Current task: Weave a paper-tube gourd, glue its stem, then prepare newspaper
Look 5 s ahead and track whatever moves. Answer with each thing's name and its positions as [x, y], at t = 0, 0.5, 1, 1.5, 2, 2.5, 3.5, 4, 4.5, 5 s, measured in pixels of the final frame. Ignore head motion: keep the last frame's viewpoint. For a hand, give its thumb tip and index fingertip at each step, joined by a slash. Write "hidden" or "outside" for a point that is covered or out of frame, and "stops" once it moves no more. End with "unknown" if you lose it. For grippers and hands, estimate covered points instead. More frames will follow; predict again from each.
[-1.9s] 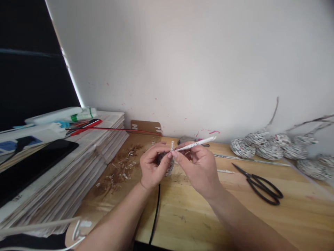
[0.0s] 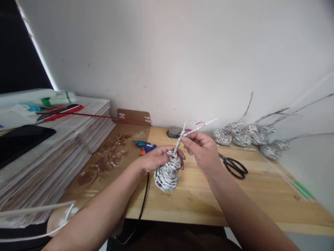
woven paper gourd with forked stem: [168, 173] [172, 159] [176, 161] [179, 150] [179, 148] [178, 147] [178, 149] [178, 146] [179, 149] [181, 152]
left hand: [169, 159]/[182, 159] [184, 168]/[178, 135] [186, 170]/[184, 143] [178, 147]/[180, 144] [171, 145]/[176, 142] [177, 155]/[180, 142] [177, 154]/[181, 146] [185, 157]/[180, 146] [185, 157]/[180, 147] [184, 162]/[182, 149]
right hand: [181, 137]/[183, 140] [174, 145]/[174, 145] [178, 142]/[179, 146] [187, 131]/[186, 136] [192, 126]/[189, 130] [171, 148]/[176, 138] [175, 145]/[173, 144] [184, 140]/[176, 140] [184, 141]/[182, 135] [183, 145]/[180, 137]

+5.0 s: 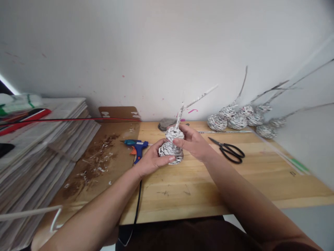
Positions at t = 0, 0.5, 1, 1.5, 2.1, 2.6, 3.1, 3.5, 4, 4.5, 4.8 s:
woven paper gourd with forked stem: [172, 146] [172, 150] [229, 132] [291, 127] [278, 131] [283, 138] [287, 140] [289, 141] [293, 141] [291, 139] [289, 138]
left hand: [176, 157]/[174, 142] [178, 159]/[174, 144] [172, 151]/[172, 137] [171, 151]/[169, 148] stops
right hand: [172, 140]/[169, 131] [180, 133]/[175, 130] [214, 115]/[211, 117] [272, 112]/[277, 116] [275, 119]/[274, 121] [274, 127]/[271, 127] unknown

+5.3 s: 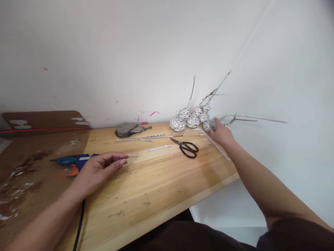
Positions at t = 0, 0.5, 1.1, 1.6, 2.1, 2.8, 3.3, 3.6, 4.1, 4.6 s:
long newspaper tube with flared white tip: [160, 136] [160, 136] [160, 136] [160, 136] [160, 136] [160, 136] [165, 132] [192, 99] [252, 146] [223, 158]
long thin newspaper tube: [173, 137] [173, 137] [173, 137] [173, 137] [173, 137] [173, 137] [193, 137] [193, 103] [276, 154] [240, 171]
short printed paper tube offcut: [147, 140] [147, 140] [147, 140] [147, 140] [147, 140] [150, 151] stops
left hand: [127, 161]/[128, 158] [127, 161]/[128, 159] [95, 145]/[99, 161] [109, 150]/[106, 163] [98, 144]/[100, 152] [99, 145]/[100, 152] [99, 145]/[100, 152] [97, 145]/[98, 152] [93, 145]/[94, 152] [95, 145]/[95, 153]
right hand: [209, 129]/[215, 121] [213, 123]/[214, 120] [186, 133]/[189, 135] [174, 146]/[172, 148] [153, 139]/[153, 141] [156, 141]/[157, 140] [161, 135]/[160, 131] [194, 106]/[188, 105] [240, 140]/[242, 140] [217, 155]/[217, 158]

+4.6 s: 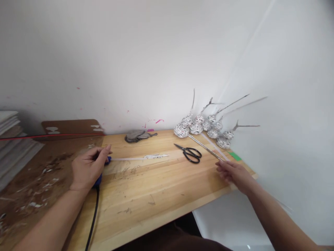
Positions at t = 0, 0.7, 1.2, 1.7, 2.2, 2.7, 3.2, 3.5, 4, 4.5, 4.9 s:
long newspaper tube with flared white tip: [224, 163] [212, 148] [213, 149] [161, 170] [91, 203] [72, 221] [78, 212] [89, 203] [82, 166] [71, 164] [64, 200]
long thin newspaper tube: [230, 167] [209, 148] [197, 157] [197, 157] [197, 157] [207, 156] [202, 150] [158, 156] stops
left hand: [110, 148]/[109, 155] [112, 149]/[111, 156] [112, 150]/[112, 157] [135, 163]/[135, 159] [123, 154]/[123, 154] [123, 152]/[123, 153] [121, 152]/[122, 150] [119, 150]/[120, 150] [116, 147]/[115, 148] [115, 149]/[115, 148] [109, 147]/[110, 143]
right hand: [219, 160]/[219, 163] [214, 149]/[213, 148] [212, 148]/[211, 149] [179, 171]/[180, 170] [150, 181]/[152, 181] [203, 154]/[205, 154] [207, 148]/[208, 151] [155, 159]/[156, 160] [123, 160]/[127, 165] [118, 164]/[123, 172] [116, 157]/[116, 175]

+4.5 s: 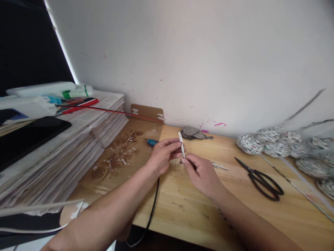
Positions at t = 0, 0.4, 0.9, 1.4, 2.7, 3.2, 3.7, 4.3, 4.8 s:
blue hot glue gun: [152, 143] [152, 143] [159, 151] hidden [199, 143] [198, 146] stops
long newspaper tube with flared white tip: [184, 156] [198, 194] [182, 182] [179, 179] [183, 177] stops
left hand: [182, 143]/[181, 142] [180, 140]/[181, 137] [156, 122]/[156, 116] [159, 124]/[156, 120] [172, 133]/[171, 128] stops
right hand: [183, 159]/[183, 168] [183, 151]/[177, 168] [153, 156]/[158, 157] unknown

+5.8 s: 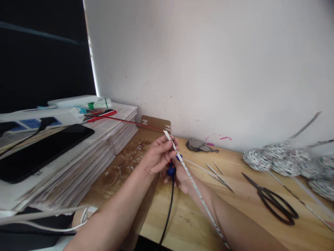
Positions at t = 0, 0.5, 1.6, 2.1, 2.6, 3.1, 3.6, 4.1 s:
blue hot glue gun: [173, 165] hidden [157, 152] stops
long newspaper tube with flared white tip: [196, 189] [197, 190] [221, 222] [224, 228] [225, 230] [228, 232] [234, 249] [231, 241]
left hand: [175, 144]/[173, 139] [177, 145]/[175, 142] [188, 158]/[185, 156] [191, 160]/[186, 158] [192, 161]/[191, 158] [192, 167]/[188, 164] [194, 175]/[188, 168] [195, 177]/[192, 170]

